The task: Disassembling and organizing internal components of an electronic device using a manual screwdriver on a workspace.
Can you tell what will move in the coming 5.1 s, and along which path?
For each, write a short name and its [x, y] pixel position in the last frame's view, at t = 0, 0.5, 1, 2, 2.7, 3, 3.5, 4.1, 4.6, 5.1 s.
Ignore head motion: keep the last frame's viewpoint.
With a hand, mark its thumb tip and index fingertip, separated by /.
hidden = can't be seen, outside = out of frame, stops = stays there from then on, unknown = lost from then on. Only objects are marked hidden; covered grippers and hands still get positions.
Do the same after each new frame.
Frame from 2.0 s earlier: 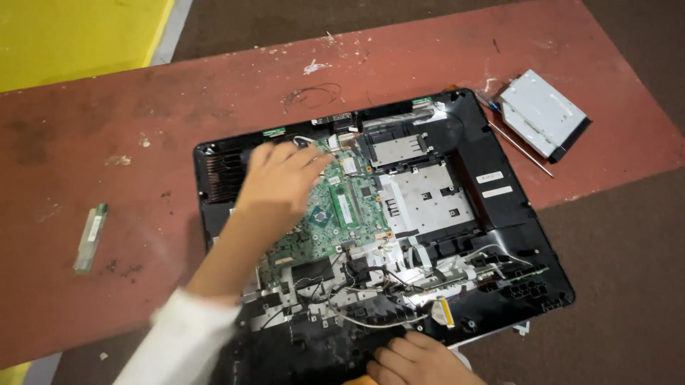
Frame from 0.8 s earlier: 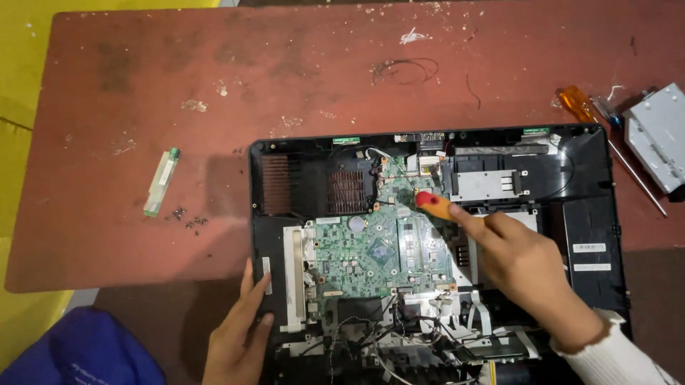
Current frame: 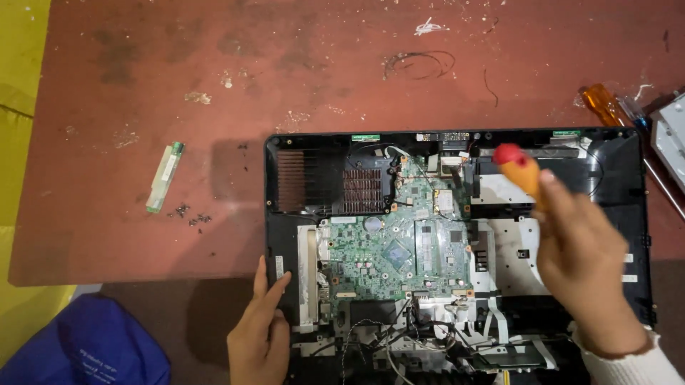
orange screwdriver with red cap: [522, 174] [460, 195] [494, 206] [442, 211] [476, 204] [478, 202] [465, 193] [481, 189] [246, 170] [246, 175]
narrow green circuit board in clear sleeve: [165, 176] [165, 176] [165, 176] [165, 176] [153, 216] [139, 213] [226, 352] outside outside outside
left hand: [276, 313]/[288, 275] [273, 314]/[282, 278] [275, 312]/[267, 278] [271, 313]/[267, 284] [153, 230]/[137, 230] [140, 230]/[129, 225] [224, 369]/[242, 313] outside outside/[247, 360] outside/[266, 367]
right hand: [545, 210]/[539, 181] [501, 224]/[482, 193] [513, 232]/[510, 202] [495, 233]/[470, 216] [499, 233]/[492, 205] [500, 231]/[492, 201] [494, 225]/[486, 194] [474, 218]/[461, 226] [228, 196]/[226, 188] [228, 200]/[225, 191]

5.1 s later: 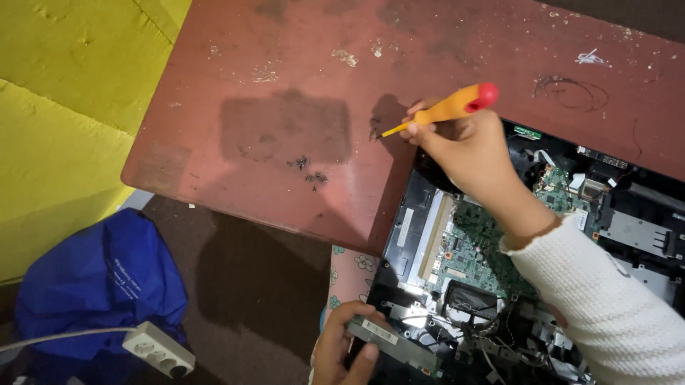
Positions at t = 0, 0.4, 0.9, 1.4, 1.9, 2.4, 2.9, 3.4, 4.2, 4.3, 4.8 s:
orange screwdriver with red cap: [444, 110] [659, 204] outside outside outside outside outside outside outside stops
narrow green circuit board in clear sleeve: [392, 344] [432, 328] [548, 355] outside outside [514, 378] [550, 340] [477, 218] [526, 372] [522, 369] [522, 365]
grey ribbon cable with flat connector: [493, 369] [493, 369] [493, 369] [493, 369] [493, 369] [493, 369] [565, 375] [503, 232] stops
tiny black screw: [376, 137] [502, 197] [650, 309] [639, 319] [632, 320] [634, 317] [635, 314] [664, 317] [652, 313] stops
left hand: [373, 335]/[375, 308] [403, 338]/[405, 323] [506, 357]/[514, 342] outside outside [450, 381]/outside [507, 331]/[543, 332] [442, 239]/[463, 211] [451, 360]/[508, 370] [451, 357]/[503, 368] [466, 355]/[506, 362]
right hand: [410, 130]/[410, 121] [601, 205]/[597, 193] outside outside outside outside outside outside outside stops

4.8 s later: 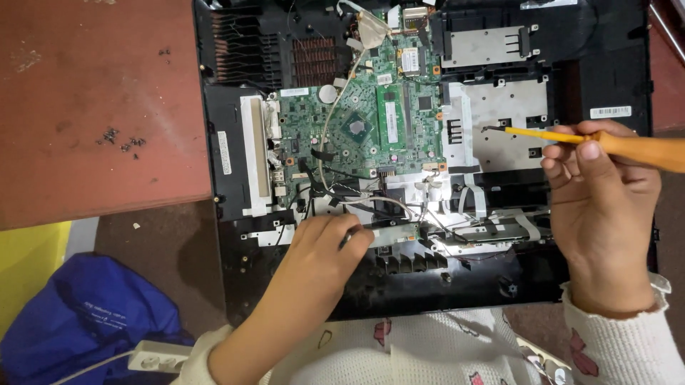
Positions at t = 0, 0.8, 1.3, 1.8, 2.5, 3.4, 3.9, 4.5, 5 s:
orange screwdriver with red cap: [613, 145] [615, 154] [545, 200] [542, 208] [553, 214] [586, 206] [541, 224] [513, 243] [392, 233]
tiny black screw: [485, 128] [480, 154] [409, 225] [403, 232] [410, 238] [387, 243] [395, 250] [375, 257] hidden
left hand: [334, 249]/[365, 239] [345, 274]/[355, 251] [408, 250]/[381, 226] [392, 235]/[392, 228] [396, 241]/[397, 238] [382, 245]/[384, 238] [385, 251]/[387, 248] [368, 271]/[361, 247] [242, 267]/[246, 245]
right hand: [585, 144]/[584, 128] [585, 159]/[576, 145] [509, 214]/[497, 197] [508, 222]/[493, 228] [520, 226]/[515, 211] [568, 206]/[555, 189] [506, 231]/[503, 225] [457, 252]/[463, 255] [358, 255]/[351, 238]

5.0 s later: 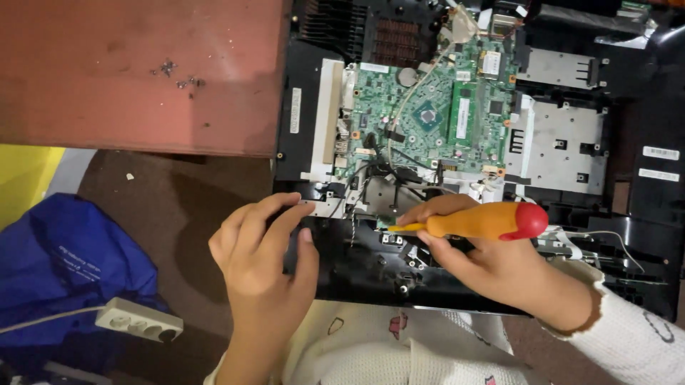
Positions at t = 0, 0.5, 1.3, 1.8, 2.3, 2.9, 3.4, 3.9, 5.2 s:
orange screwdriver with red cap: [471, 222] [456, 230] [422, 242] [416, 245] [420, 246] [423, 265] [417, 261] [416, 252] [423, 253]
left hand: [303, 231]/[314, 209] [304, 232]/[315, 211] [399, 249]/[409, 222] [406, 261]/[419, 217] [398, 258]/[424, 225] [397, 261]/[415, 228] [402, 262]/[419, 233] [391, 252]/[413, 232] [418, 270]/[414, 234]
right hand: [428, 239]/[424, 221] [418, 246]/[409, 232] [406, 249]/[393, 217] [463, 296]/[429, 253] [452, 295]/[413, 253] [433, 301]/[449, 256] [440, 305]/[429, 258] [457, 292]/[423, 261] [469, 284]/[436, 239]

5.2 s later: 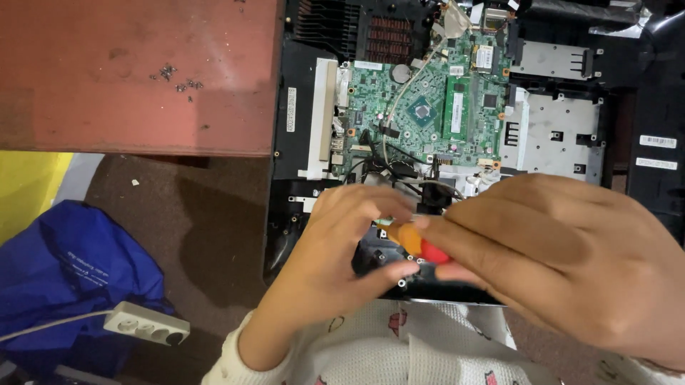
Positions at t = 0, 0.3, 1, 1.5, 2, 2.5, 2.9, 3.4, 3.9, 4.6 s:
orange screwdriver with red cap: [414, 241] [418, 248] [408, 239] [408, 239] [403, 234] [404, 240] [414, 243] [420, 221] outside outside
left hand: [412, 259]/[407, 224] [390, 238]/[413, 233] [388, 240]/[413, 228] [391, 240]/[407, 223] [268, 223]/[270, 211] [267, 205]/[277, 229] [270, 207]/[279, 231] [271, 207]/[282, 228] [279, 204]/[293, 219] [287, 213]/[290, 213]
right hand: [460, 269]/[427, 226] [457, 295]/[426, 231] [459, 276]/[409, 245] [458, 264]/[400, 236] [464, 267]/[409, 240] [462, 354]/[410, 258] [426, 278]/[436, 233] [393, 247]/[458, 215] [417, 13]/outside outside

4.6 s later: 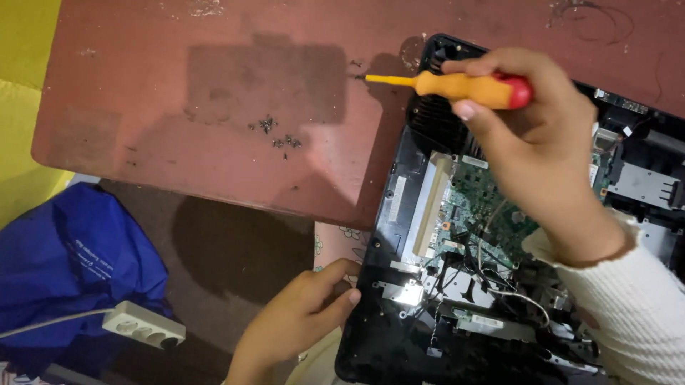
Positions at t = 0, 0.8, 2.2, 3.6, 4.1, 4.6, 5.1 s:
orange screwdriver with red cap: [455, 87] [613, 298] outside outside outside outside outside
narrow green circuit board in clear sleeve: [493, 326] [493, 326] [545, 372] [528, 337] [513, 332] stops
open black computer chassis: [546, 251] [561, 259] stops
tiny black screw: [352, 76] [510, 320] [564, 370] [587, 355] [565, 348] stops
left hand: [358, 294]/[358, 291] [531, 347]/[546, 326] [566, 363]/[562, 369] [542, 350]/[538, 326] [503, 330]/[509, 333] [515, 338]/[511, 329] [513, 336]/[509, 328]
right hand: [459, 102]/[475, 71] outside/[637, 269] outside outside outside outside outside

